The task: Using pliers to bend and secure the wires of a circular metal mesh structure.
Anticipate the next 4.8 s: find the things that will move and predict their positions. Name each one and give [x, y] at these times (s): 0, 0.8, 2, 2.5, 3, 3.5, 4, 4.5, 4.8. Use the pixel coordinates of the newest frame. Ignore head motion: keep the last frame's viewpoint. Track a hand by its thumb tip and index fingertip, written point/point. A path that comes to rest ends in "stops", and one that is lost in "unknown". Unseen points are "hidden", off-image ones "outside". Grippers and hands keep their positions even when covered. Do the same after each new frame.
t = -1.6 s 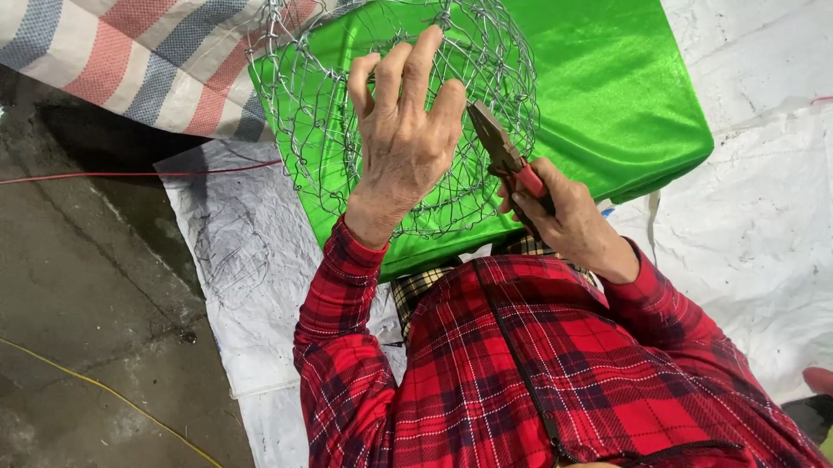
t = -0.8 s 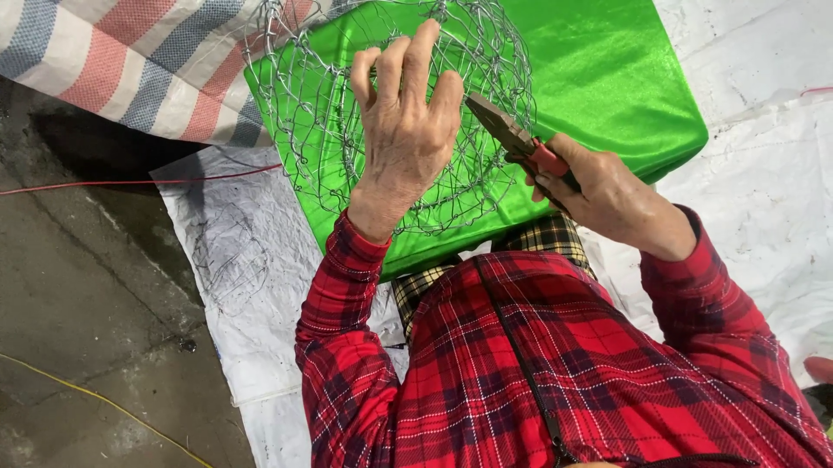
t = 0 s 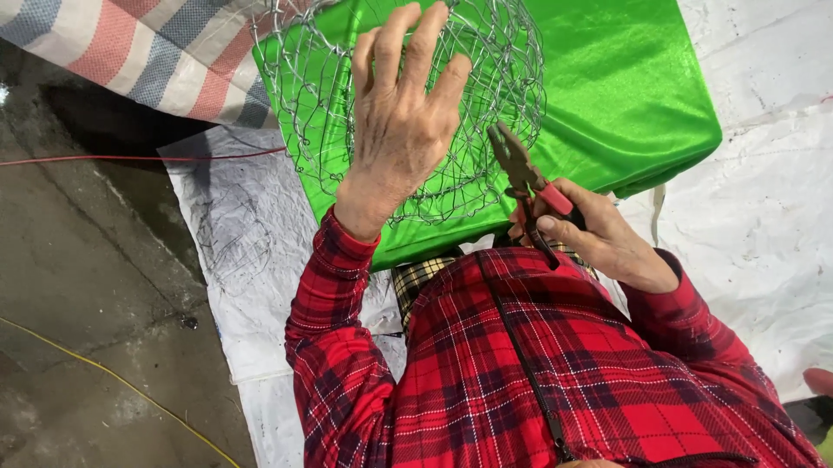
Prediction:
red-handled pliers: [526, 179] [547, 148] [548, 134] [554, 161] [527, 176] [511, 172] stops
left hand: [450, 71]/[453, 69] [467, 80]/[463, 85] [470, 79]/[463, 86] [467, 79]/[464, 88] [467, 77]/[459, 89] [484, 80]/[458, 85] [472, 81]/[456, 87] [463, 77]/[450, 89] [470, 69]/[453, 79]
right hand: [542, 225]/[525, 203] [552, 183]/[555, 166] [565, 151]/[575, 147] [571, 209]/[558, 201] [547, 221]/[517, 202] [519, 214]/[502, 195] [511, 213]/[505, 204] [520, 213]/[512, 200] [524, 214]/[509, 196]

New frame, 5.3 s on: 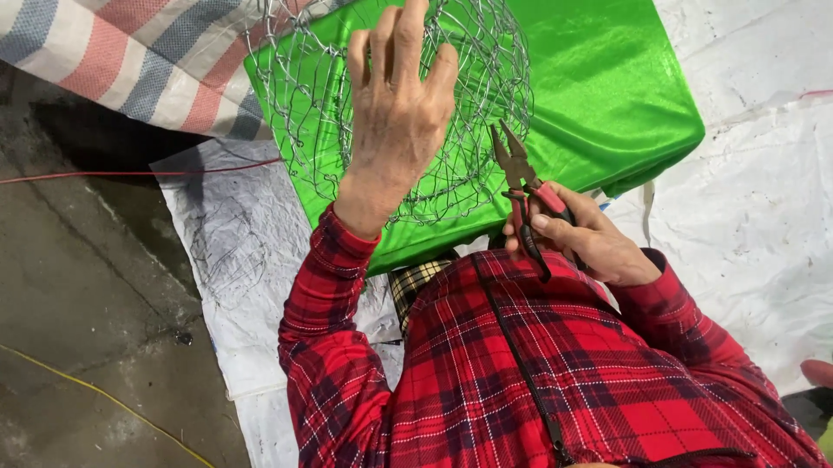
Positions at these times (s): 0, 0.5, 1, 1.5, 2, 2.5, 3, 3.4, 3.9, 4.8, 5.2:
red-handled pliers: [521, 179] [536, 172] [520, 128] [539, 98] [579, 5] outside outside [555, 58] [557, 90] [521, 182] [517, 181]
round wire mesh basket: [394, 99] [397, 98] [391, 82] [384, 86] [389, 82] [394, 77] [392, 69] [393, 99] [404, 104] [396, 113] [397, 113]
left hand: [439, 64]/[439, 56] [423, 53]/[419, 39] [448, 21]/outside [450, 3]/outside unknown
right hand: [539, 222]/[518, 200] [548, 219]/[529, 198] [531, 172]/[515, 152] [546, 138]/[531, 123] [570, 59]/[565, 34] outside outside [544, 101]/[540, 83] [541, 136]/[543, 114] [532, 227]/[518, 214] [531, 224]/[512, 207]

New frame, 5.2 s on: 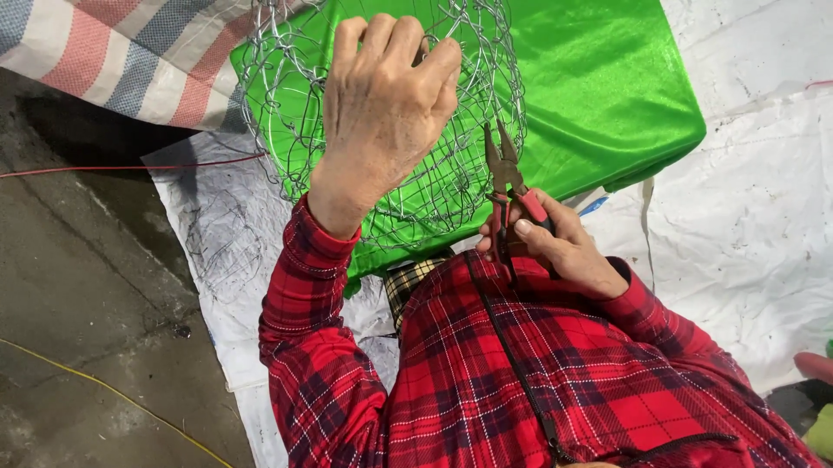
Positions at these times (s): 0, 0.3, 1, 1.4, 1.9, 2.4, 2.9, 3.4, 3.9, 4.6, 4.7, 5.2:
left hand: [441, 56]/[435, 64] [469, 79]/[445, 65] [464, 73]/[439, 68] [460, 70]/[435, 69] [464, 75]/[435, 69] [457, 71]/[438, 72] [458, 75]/[441, 70] [457, 76]/[446, 66] [463, 75]/[442, 68] [458, 68]/[447, 60] stops
right hand: [521, 226]/[503, 207] [509, 221]/[500, 206] [503, 217]/[495, 204] [510, 215]/[502, 206] [510, 218]/[497, 200] [503, 217]/[500, 207] [505, 217]/[496, 205] [519, 217]/[513, 206] [526, 215]/[511, 204] [513, 215]/[496, 204] stops

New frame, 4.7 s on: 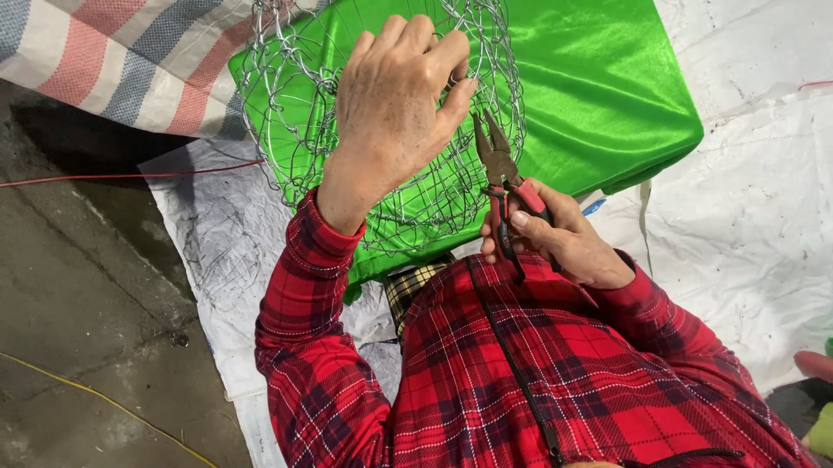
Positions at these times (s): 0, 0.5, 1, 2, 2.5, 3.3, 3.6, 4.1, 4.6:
red-handled pliers: [502, 174] [504, 175] [510, 171] [503, 168] [509, 163] [509, 183] [487, 195] [507, 187] [501, 175]
round wire mesh basket: [383, 112] [383, 113] [380, 114] [383, 116] [379, 117] [363, 126] [357, 129] [416, 111] [393, 110]
left hand: [460, 75]/[448, 68] [459, 76]/[447, 78] [455, 73]/[445, 76] [460, 77]/[451, 74] [458, 78]/[447, 76] [445, 72]/[446, 11] [433, 66]/[426, 5] [501, 46]/outside [496, 46]/outside
right hand: [514, 217]/[499, 206] [515, 213]/[503, 206] [522, 210]/[512, 202] [515, 209]/[501, 199] [519, 205]/[511, 197] [519, 228]/[504, 208] [498, 238]/[484, 217] [512, 229]/[502, 219] [507, 214]/[497, 203]

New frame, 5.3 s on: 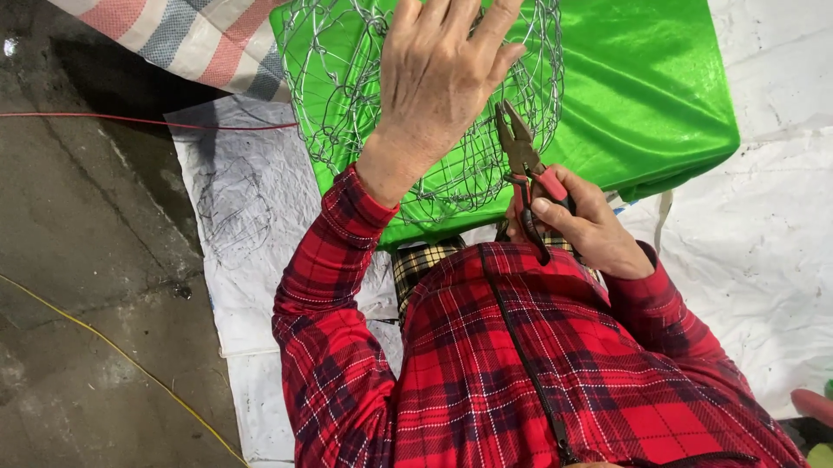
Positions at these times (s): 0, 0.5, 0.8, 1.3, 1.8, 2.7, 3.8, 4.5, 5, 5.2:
red-handled pliers: [525, 162] [540, 157] [540, 157] [533, 161] [547, 155] [561, 179] [517, 195] [511, 184] stops
left hand: [521, 31]/outside [524, 40]/outside [520, 40]/outside [510, 55]/outside [475, 63]/[488, 2] [500, 68]/[480, 4] [473, 45]/outside [496, 45]/outside stops
right hand: [536, 206]/[525, 195] [552, 195]/[545, 186] [552, 195]/[543, 179] [554, 204]/[539, 191] [561, 195]/[554, 185] [584, 225]/[567, 204] [526, 233]/[519, 212] [513, 221]/[515, 210] [507, 219]/[513, 205] [509, 218]/[504, 205]

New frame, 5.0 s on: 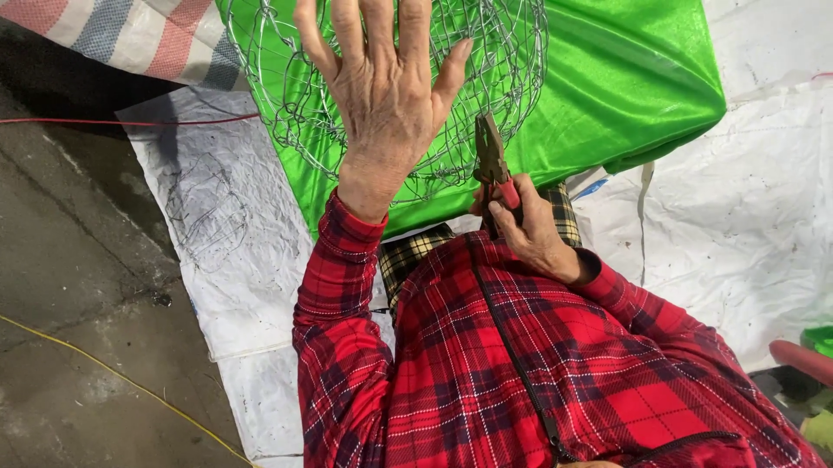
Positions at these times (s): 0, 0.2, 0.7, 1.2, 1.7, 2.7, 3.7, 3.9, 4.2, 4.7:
red-handled pliers: [493, 173] [493, 172] [492, 170] [500, 170] [508, 179] [533, 141] [552, 153] [543, 165] [541, 149] [537, 153]
right hand: [494, 208]/[500, 193] [495, 207]/[490, 194] [496, 207]/[496, 199] [501, 205]/[499, 194] [521, 213]/[503, 196] [542, 161]/[555, 156] [571, 219]/[552, 173] [561, 223]/[541, 184] [558, 195]/[553, 157] [557, 187]/[558, 168]

